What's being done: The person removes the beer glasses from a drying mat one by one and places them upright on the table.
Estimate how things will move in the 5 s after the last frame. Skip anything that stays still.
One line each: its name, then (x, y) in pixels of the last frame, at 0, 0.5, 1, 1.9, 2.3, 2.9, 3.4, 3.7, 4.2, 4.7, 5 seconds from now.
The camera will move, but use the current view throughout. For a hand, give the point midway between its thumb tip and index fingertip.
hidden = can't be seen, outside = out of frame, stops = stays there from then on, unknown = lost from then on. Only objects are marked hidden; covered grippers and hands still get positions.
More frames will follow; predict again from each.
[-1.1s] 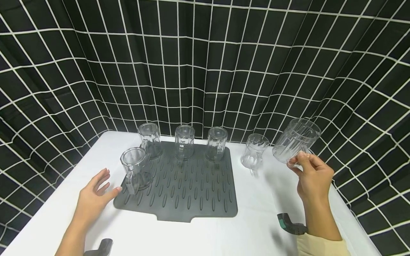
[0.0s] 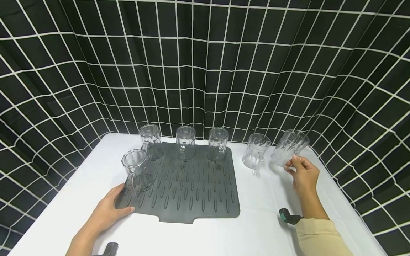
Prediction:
clear glass beer mug: (289, 149) (284, 151) (282, 152) (281, 152) stops
right hand: (296, 158) (293, 159) (290, 160) (293, 159) (303, 159) (311, 156) (315, 155) (308, 158) (277, 158) (236, 157) (213, 159)

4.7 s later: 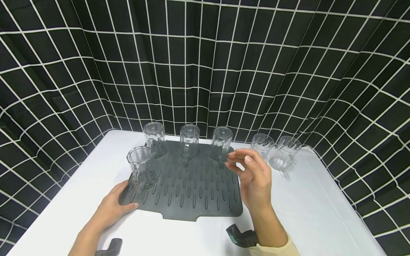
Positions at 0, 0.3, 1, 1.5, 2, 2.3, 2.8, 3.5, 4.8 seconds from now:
clear glass beer mug: (143, 168) (143, 168) (143, 168) (143, 168) (143, 168) (143, 168) (142, 166) (142, 168) (177, 168)
right hand: (243, 156) (220, 158) (183, 165) (161, 170) (149, 174) (144, 176) (135, 179) (136, 184) (173, 191)

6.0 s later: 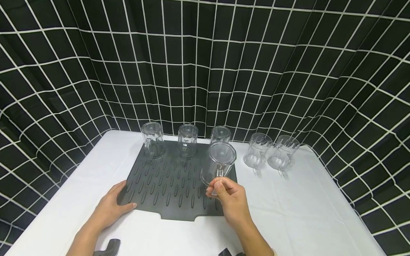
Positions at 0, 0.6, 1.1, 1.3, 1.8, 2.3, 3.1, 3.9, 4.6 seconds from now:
clear glass beer mug: (218, 164) (230, 162) (232, 166) (231, 167) (229, 170) (225, 171) (214, 176) (208, 167) (213, 166)
left hand: (135, 193) (135, 193) (134, 190) (136, 188) (160, 173) (193, 171) (202, 174) (195, 169) (201, 175)
right hand: (216, 185) (232, 182) (229, 187) (228, 189) (224, 193) (220, 196) (211, 203) (234, 176) (229, 183)

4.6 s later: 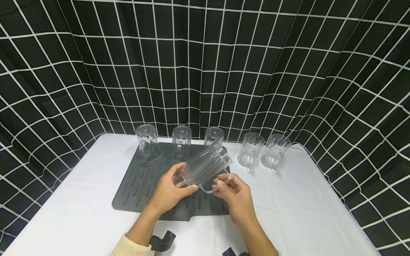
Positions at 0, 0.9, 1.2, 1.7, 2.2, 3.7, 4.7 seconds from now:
clear glass beer mug: (206, 165) (209, 170) (211, 170) (216, 166) (230, 161) (291, 140) (315, 133)
left hand: (195, 175) (201, 181) (201, 181) (196, 176) (177, 172) (125, 182) (129, 195)
right hand: (222, 181) (222, 187) (220, 190) (223, 188) (236, 182) (297, 156) (323, 144)

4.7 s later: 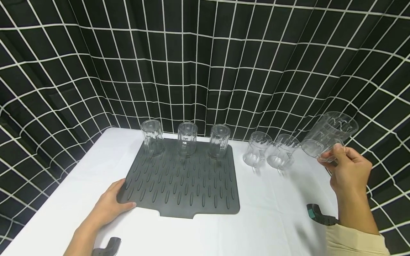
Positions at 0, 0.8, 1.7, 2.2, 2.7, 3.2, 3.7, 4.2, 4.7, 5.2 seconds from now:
clear glass beer mug: (329, 135) (321, 143) (310, 154) stops
right hand: (336, 147) (331, 152) (321, 161) (320, 163) (327, 162) (348, 158) (334, 157) (319, 153) (291, 145) (270, 140)

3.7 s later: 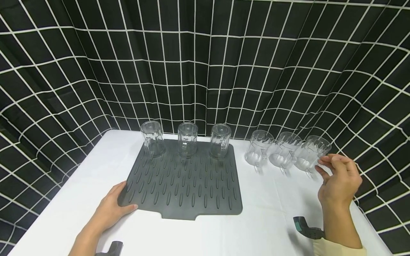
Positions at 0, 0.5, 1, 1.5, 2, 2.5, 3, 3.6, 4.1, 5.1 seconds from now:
clear glass beer mug: (220, 141) (220, 141) (220, 141) (220, 141) (220, 141) (220, 141) (220, 141) (219, 142) (221, 143) (227, 149)
right hand: (338, 155) (322, 151) (293, 144) (271, 139) (248, 140) (236, 145) (227, 146) (223, 147) (224, 150) (232, 162)

